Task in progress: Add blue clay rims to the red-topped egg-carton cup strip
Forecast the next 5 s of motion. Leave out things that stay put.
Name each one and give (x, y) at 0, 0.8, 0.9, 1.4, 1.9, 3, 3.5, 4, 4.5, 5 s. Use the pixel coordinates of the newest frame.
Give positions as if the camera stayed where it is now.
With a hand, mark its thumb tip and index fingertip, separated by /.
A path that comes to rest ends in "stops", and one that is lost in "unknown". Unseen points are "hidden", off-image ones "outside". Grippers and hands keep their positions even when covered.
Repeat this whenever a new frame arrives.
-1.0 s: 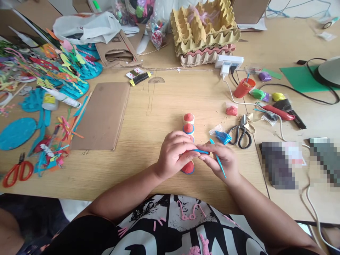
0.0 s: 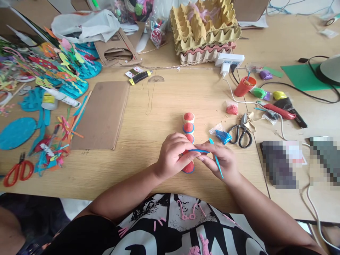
left hand: (200, 153)/(197, 151) (200, 153)/(200, 149) (199, 151)/(198, 148) (200, 155)/(195, 155) (204, 161)/(200, 146) (206, 168)/(201, 148) (200, 156)/(199, 150) (204, 159)/(201, 147) (200, 157)/(197, 154) (203, 158)/(201, 153)
right hand: (197, 158)/(196, 147) (203, 158)/(200, 154) (201, 159)/(200, 147) (198, 157)/(197, 155) (204, 151)/(202, 158) (201, 154)/(201, 160) (200, 161)/(199, 149) (201, 153)/(201, 151) (202, 157)/(200, 157) (207, 158)/(203, 163)

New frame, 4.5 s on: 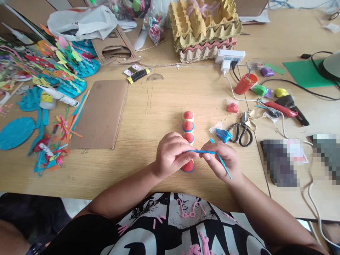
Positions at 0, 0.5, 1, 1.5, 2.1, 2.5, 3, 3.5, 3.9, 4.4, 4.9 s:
thin blue clay string: (202, 152) (201, 154) (199, 156) (204, 153) (203, 149) (205, 149) (204, 150) (200, 148) (195, 146) (189, 124) (190, 113)
blue plastic sculpting tool: (222, 159) (223, 161) (220, 163) (222, 161) (223, 157) (222, 158) (221, 159) (219, 156) (217, 153) (212, 130) (207, 119)
left hand: (200, 156)/(197, 153) (203, 157)/(201, 151) (203, 163)/(195, 158) (200, 154)/(200, 150) (201, 154)/(200, 144) (199, 151)/(202, 145) (199, 151)/(201, 147) (198, 149)/(200, 146) (198, 148)/(199, 145) (192, 124)/(193, 121) (189, 114)/(188, 112)
right hand: (202, 156)/(200, 156) (207, 157)/(203, 162) (199, 163)/(196, 155) (201, 159)/(199, 153) (202, 151)/(201, 148) (200, 153)/(200, 149) (201, 153)/(201, 155) (201, 150)/(200, 153) (201, 146)/(200, 151) (195, 122)/(195, 131) (191, 114)/(192, 115)

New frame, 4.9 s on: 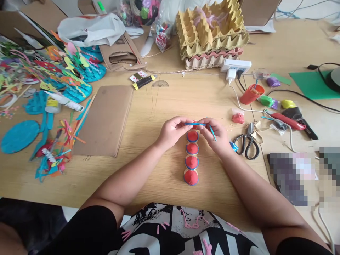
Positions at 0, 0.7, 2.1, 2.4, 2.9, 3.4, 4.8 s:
thin blue clay string: (195, 124) (196, 127) (195, 126) (192, 128) (195, 130) (197, 132) (194, 128)
left hand: (194, 126)/(192, 123) (195, 130)/(195, 125) (194, 128)/(194, 126) (195, 129)/(195, 127) (193, 125)/(191, 135) (193, 126)/(192, 137) (196, 132)/(196, 122)
right hand: (197, 126)/(197, 126) (195, 130)/(197, 129) (195, 131)/(196, 129) (197, 129)/(198, 132) (200, 128)/(198, 138) (193, 135)/(193, 131) (200, 125)/(198, 128)

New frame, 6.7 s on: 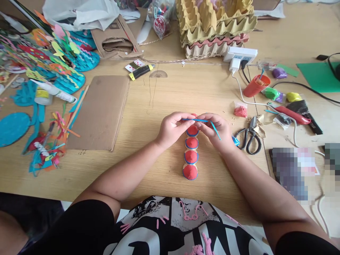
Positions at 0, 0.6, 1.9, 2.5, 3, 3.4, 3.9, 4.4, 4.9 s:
left hand: (194, 121)/(195, 118) (195, 119)/(196, 119) (194, 118)/(191, 125) (194, 118)/(194, 118) (192, 120)/(192, 117) (189, 122)/(190, 119) (188, 122)/(188, 122) (187, 122)/(188, 122) (187, 122)/(187, 120)
right hand: (196, 125)/(197, 120) (200, 119)/(198, 130) (201, 118)/(200, 130) (201, 118)/(198, 120) (199, 119)/(201, 119) (196, 124)/(199, 123) (197, 124)/(199, 123) (197, 123)/(198, 121) (200, 122)/(201, 120)

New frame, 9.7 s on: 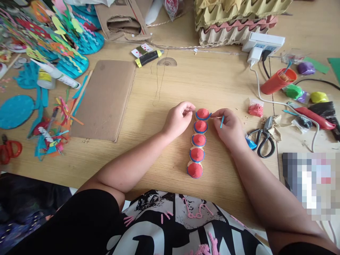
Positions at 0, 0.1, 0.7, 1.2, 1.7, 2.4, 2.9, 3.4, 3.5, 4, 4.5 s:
blue plastic sculpting tool: (222, 121) (220, 122) (226, 121) (226, 121) (229, 120) (229, 118) (229, 118) (233, 117) (235, 116) (236, 114) (240, 112)
left hand: (189, 114)/(195, 110) (189, 115)/(195, 110) (200, 113)/(197, 105) (203, 117)/(199, 102) (200, 108)/(199, 103) (202, 109)/(199, 104) (201, 107)/(199, 104) (198, 106)/(199, 107) (199, 109)/(201, 110) (203, 116)/(204, 117) (201, 111)/(201, 115)
right hand: (214, 119)/(213, 117) (211, 122)/(213, 120) (209, 120)/(219, 118) (209, 121)/(219, 118) (215, 116)/(221, 118) (215, 114)/(221, 116) (217, 112)/(221, 115) (224, 109)/(222, 114) (227, 107)/(224, 114) (237, 101)/(221, 111) (233, 104)/(235, 105)

